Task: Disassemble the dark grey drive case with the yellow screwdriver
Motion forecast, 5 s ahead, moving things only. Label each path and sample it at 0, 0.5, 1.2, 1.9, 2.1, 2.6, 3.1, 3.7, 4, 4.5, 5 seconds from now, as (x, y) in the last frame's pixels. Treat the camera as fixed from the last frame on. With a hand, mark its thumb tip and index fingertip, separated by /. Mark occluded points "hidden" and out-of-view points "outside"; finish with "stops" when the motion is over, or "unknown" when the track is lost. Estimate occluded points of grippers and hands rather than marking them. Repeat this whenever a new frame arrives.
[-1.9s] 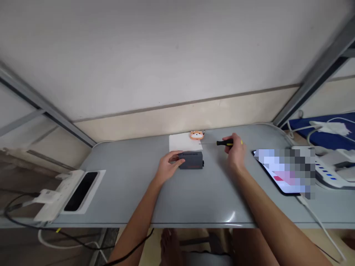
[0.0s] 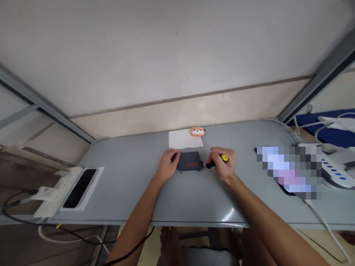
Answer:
black and yellow screwdriver: (214, 163) (215, 163) (217, 162) (215, 163) (214, 163) (214, 165) (198, 167) (207, 151) (206, 151) (209, 147) (209, 147)
left hand: (180, 153)/(183, 155) (179, 153)/(182, 155) (179, 153)/(183, 155) (179, 153)/(183, 155) (178, 153)/(183, 155) (179, 153)/(183, 156) (179, 153)/(183, 154) (186, 159)/(186, 156) (185, 155)/(185, 157) (175, 144)/(177, 145) (175, 144)/(177, 144)
right hand: (212, 152)/(211, 168) (213, 151)/(213, 167) (214, 150)/(214, 166) (211, 151)/(213, 167) (212, 151)/(213, 167) (210, 154)/(213, 170) (195, 156)/(196, 170) (212, 141)/(207, 150) (210, 140)/(205, 149) (216, 136)/(208, 145) (215, 137)/(209, 145)

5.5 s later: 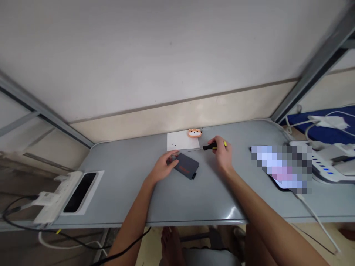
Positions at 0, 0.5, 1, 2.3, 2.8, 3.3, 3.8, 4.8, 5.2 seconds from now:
black and yellow screwdriver: (209, 147) (203, 152) (205, 158) (207, 150) (202, 152) (204, 150) (204, 149) (203, 151) (208, 161)
dark grey drive case cover: (186, 166) (176, 170) (176, 170) (183, 173) (184, 174) (182, 173) (182, 173) (182, 173) (187, 169)
left hand: (178, 160)/(180, 152) (174, 155)/(178, 154) (178, 161)/(180, 157) (178, 163)/(183, 157) (182, 161)/(183, 162) (174, 153)/(175, 154) (175, 141)/(177, 143) (176, 154)/(181, 152) (174, 161)/(182, 159)
right hand: (215, 137)/(209, 144) (205, 142)/(203, 151) (203, 146)/(203, 158) (211, 139)/(207, 148) (204, 141)/(201, 150) (209, 138)/(205, 147) (209, 139)/(204, 147) (207, 139)/(205, 148) (202, 145)/(207, 159)

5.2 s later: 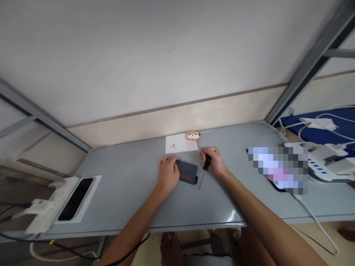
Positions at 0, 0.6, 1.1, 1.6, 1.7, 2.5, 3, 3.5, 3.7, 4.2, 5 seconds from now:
black and yellow screwdriver: (207, 163) (208, 161) (212, 159) (210, 157) (197, 164) (212, 155) (210, 157) (202, 157) (203, 156) (205, 151) (202, 154)
dark grey drive case cover: (186, 172) (185, 170) (184, 171) (189, 171) (188, 171) (204, 166) stops
left hand: (173, 164)/(181, 162) (170, 155)/(173, 152) (183, 181)/(183, 164) (189, 184)/(186, 160) (190, 186)/(186, 158) (176, 171)/(180, 159) (177, 170)/(182, 163) (183, 169)/(184, 169) (183, 169)/(182, 170) (177, 155)/(178, 157) (188, 149)/(189, 150)
right hand: (201, 147)/(205, 162) (205, 148)/(208, 160) (211, 144)/(211, 157) (216, 144)/(212, 155) (199, 151)/(198, 162) (213, 141)/(211, 154) (211, 144)/(209, 156) (209, 142)/(205, 154) (207, 141)/(203, 154) (210, 138)/(205, 148) (206, 139)/(203, 151)

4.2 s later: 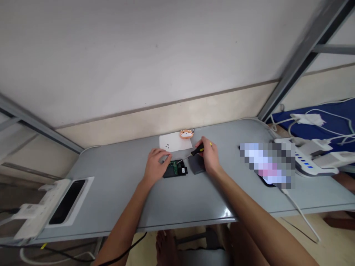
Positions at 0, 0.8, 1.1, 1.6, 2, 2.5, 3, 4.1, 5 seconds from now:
black and yellow screwdriver: (197, 150) (195, 153) (188, 154) (183, 160) (180, 158) (166, 149) (171, 151) (170, 149) (168, 149)
left hand: (170, 155)/(171, 156) (182, 148)/(183, 149) (161, 158)/(168, 158) (161, 165)/(168, 166) (161, 166)/(169, 166) stops
right hand: (202, 137)/(197, 147) (198, 138)/(195, 150) (188, 145)/(188, 155) (182, 153)/(182, 161) (179, 150)/(180, 159) (165, 140)/(164, 141) (172, 135)/(174, 141) (168, 136)/(171, 141) (170, 136)/(169, 142)

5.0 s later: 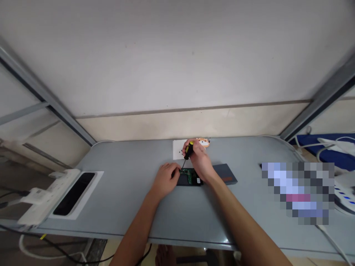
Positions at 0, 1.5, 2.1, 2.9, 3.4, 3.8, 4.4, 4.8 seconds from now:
right hand: (194, 139)/(188, 146) (195, 139)/(191, 146) (197, 140)/(194, 144) (196, 140)/(189, 143) (196, 140)/(190, 144) (196, 141)/(196, 146) (194, 141)/(197, 145) (198, 140)/(193, 144)

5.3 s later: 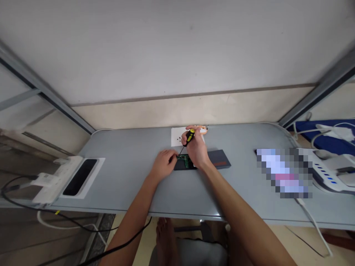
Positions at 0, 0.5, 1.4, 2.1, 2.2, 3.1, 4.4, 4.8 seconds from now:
right hand: (198, 126)/(189, 130) (195, 127)/(187, 129) (190, 129)/(190, 133) (190, 129)/(185, 130) (193, 128)/(185, 129) stops

